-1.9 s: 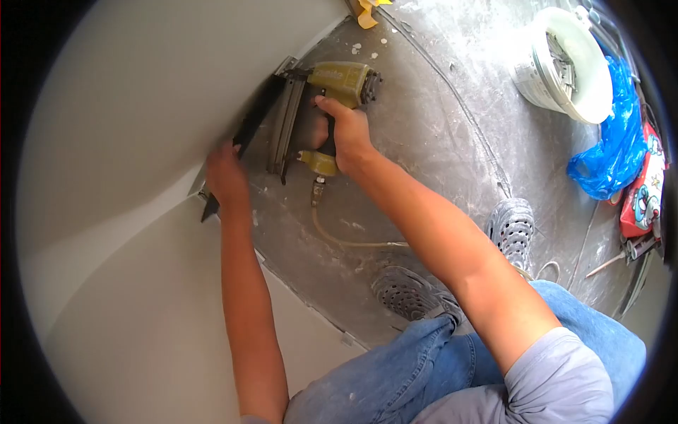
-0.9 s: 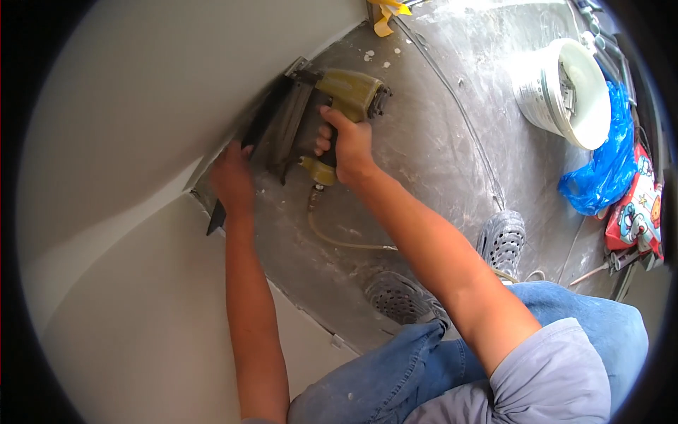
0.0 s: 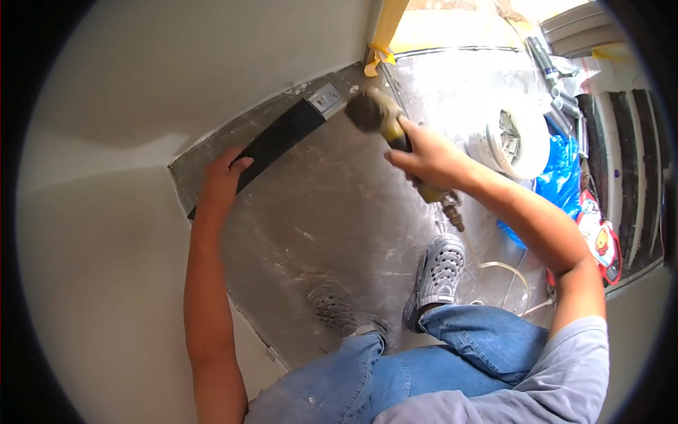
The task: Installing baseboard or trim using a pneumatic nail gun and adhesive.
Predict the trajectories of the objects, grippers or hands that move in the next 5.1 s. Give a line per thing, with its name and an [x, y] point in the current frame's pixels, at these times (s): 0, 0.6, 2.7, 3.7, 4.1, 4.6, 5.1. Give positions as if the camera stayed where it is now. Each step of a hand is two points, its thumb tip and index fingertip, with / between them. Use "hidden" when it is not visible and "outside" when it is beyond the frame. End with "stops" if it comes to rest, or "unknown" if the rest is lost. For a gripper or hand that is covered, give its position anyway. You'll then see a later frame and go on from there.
yellow pneumatic nail gun: [390, 127] [424, 180] [425, 194] [425, 194] [425, 194] [427, 195] [433, 191]
black baseboard strip: [262, 152] [282, 193] [348, 251] stops
small metal mounting clip: [327, 101] [373, 149] [470, 165] [257, 108] [256, 106] [257, 106] [260, 102]
left hand: [246, 157]/[243, 151] [277, 195]/[273, 187] [403, 192]/[405, 182] [250, 112]/[244, 115] [248, 112]/[243, 122] [248, 112]/[241, 120] [261, 112]/[262, 119]
right hand: [389, 156]/[399, 142] [429, 203]/[429, 170] [482, 163]/[482, 159] [477, 237]/[470, 223] [480, 242]/[473, 228] [445, 216]/[439, 179] [432, 213]/[437, 165]

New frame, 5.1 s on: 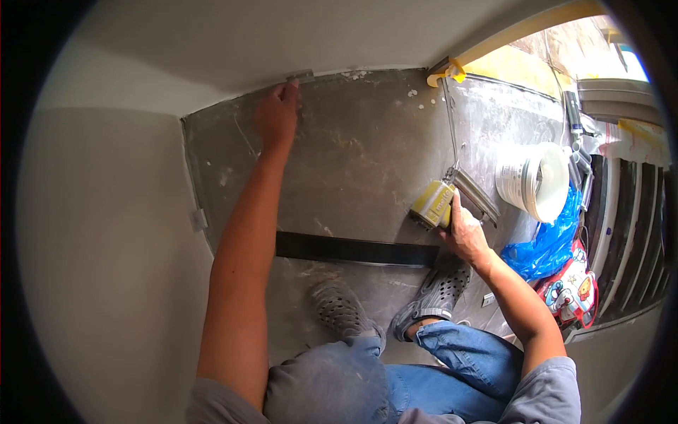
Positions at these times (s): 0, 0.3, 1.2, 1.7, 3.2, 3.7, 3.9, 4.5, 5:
yellow pneumatic nail gun: [445, 210] [441, 204] [302, 139] [287, 132] [280, 128] [279, 127] [279, 129] [295, 140] [324, 135]
left hand: [300, 87]/[297, 95] [292, 72]/[295, 81] [285, 74]/[293, 81] [282, 72]/[286, 81] [277, 70]/[282, 78] [276, 70]/[281, 77] [279, 70]/[281, 77] [276, 74]/[281, 81] [268, 95]/[272, 102]
right hand: [443, 232]/[461, 189] [435, 225]/[451, 184] [315, 157]/[323, 124] [307, 151]/[310, 119] [300, 146]/[306, 122] [298, 145]/[305, 119] [299, 147]/[304, 118] [326, 161]/[330, 129] [321, 143]/[313, 134]

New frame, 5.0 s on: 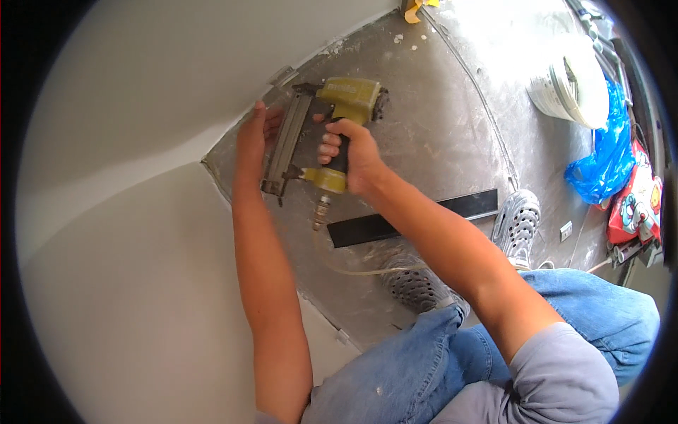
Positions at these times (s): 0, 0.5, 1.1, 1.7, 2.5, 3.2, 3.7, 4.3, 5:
yellow pneumatic nail gun: [339, 114] [319, 112] [318, 111] [318, 110] [319, 113] [328, 109] [325, 107] [324, 106] [321, 113]
left hand: [265, 104]/[275, 108] [295, 123]/[285, 110] [291, 121]/[284, 96] [297, 119]/[287, 99] [295, 119]/[284, 97] [274, 73]/[279, 89] [273, 75]/[274, 92] [269, 79]/[275, 92] [266, 79]/[262, 103]
right hand: [331, 126]/[321, 120] [309, 128]/[303, 122] [307, 128]/[300, 121] [307, 128]/[304, 127] [309, 129]/[302, 121] [315, 129]/[309, 121] [311, 122]/[304, 113] [312, 123]/[306, 114] [306, 131]/[299, 121]

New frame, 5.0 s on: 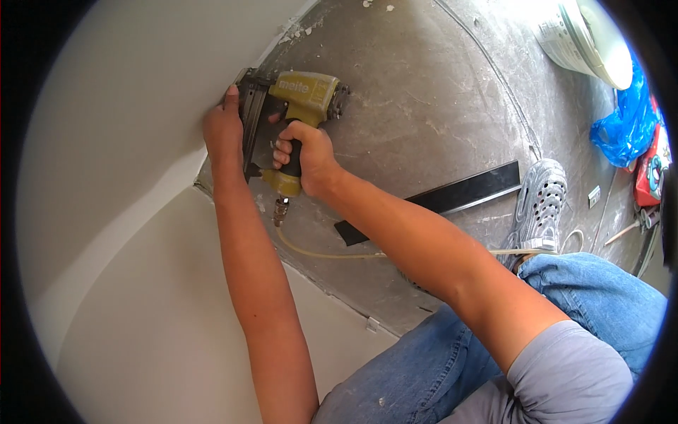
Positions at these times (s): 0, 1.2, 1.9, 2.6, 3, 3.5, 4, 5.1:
yellow pneumatic nail gun: [298, 107] [298, 109] [303, 110] [332, 114] [349, 119] [361, 123] [360, 125] [428, 126]
left hand: [231, 84]/[237, 108] [231, 85]/[237, 107] [232, 84]/[237, 105] [247, 83]/[241, 108] [273, 76]/[259, 70] [274, 93]/[255, 80] [268, 95]/[251, 79] [367, 24]/[339, 18]
right hand: [285, 133]/[276, 122] [285, 133]/[275, 120] [288, 132]/[278, 121] [323, 141]/[312, 126] [341, 144]/[329, 132] [354, 146]/[343, 135] [353, 149]/[341, 137] [425, 147]/[408, 138]

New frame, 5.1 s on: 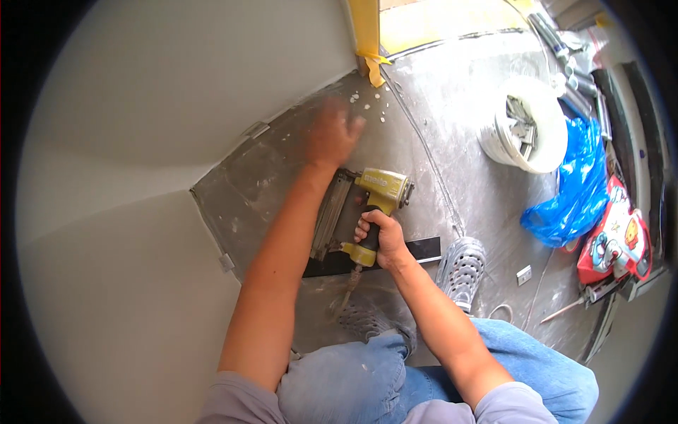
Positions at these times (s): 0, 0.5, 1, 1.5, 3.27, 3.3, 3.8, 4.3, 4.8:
yellow pneumatic nail gun: [373, 200] [384, 199] [385, 203] [386, 203] [299, 159] [299, 159] [298, 158] [298, 157] [292, 158]
left hand: [352, 116]/[335, 105] [375, 108]/[361, 95] [270, 140]/[256, 126] [271, 146]/[261, 128] [269, 166]/[257, 137] stops
right hand: [366, 215]/[357, 206] [379, 215]/[380, 222] [378, 218]/[379, 223] [380, 218]/[380, 223] [285, 171]/[281, 159] [285, 171]/[281, 159] [283, 169]/[285, 172] [282, 170]/[281, 164] [276, 169]/[278, 165]

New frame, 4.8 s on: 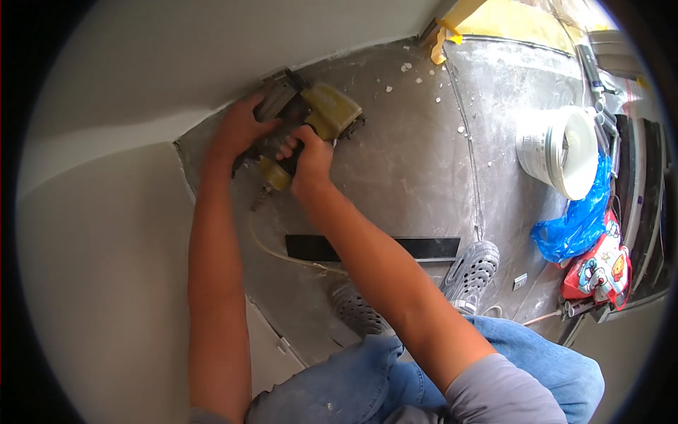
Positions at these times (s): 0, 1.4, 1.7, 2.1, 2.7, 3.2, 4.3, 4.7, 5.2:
yellow pneumatic nail gun: [316, 120] [373, 136] [310, 144] [296, 132] [296, 131] [302, 130] [313, 124] [329, 128] [508, 249]
left hand: [280, 122]/[270, 88] [272, 118]/[281, 135] [271, 135]/[291, 136] [272, 129]/[273, 130] [273, 124]/[275, 129] [279, 124]/[283, 135] [288, 114]/[288, 121] [294, 121]/[300, 133] [293, 100]/[283, 77]
right hand: [297, 130]/[298, 125] [363, 167]/[370, 165] [337, 161]/[318, 123] [307, 154]/[295, 111] [307, 157]/[301, 111] [319, 154]/[303, 109] [330, 150]/[311, 105] [343, 152]/[328, 107] [509, 281]/[507, 226]

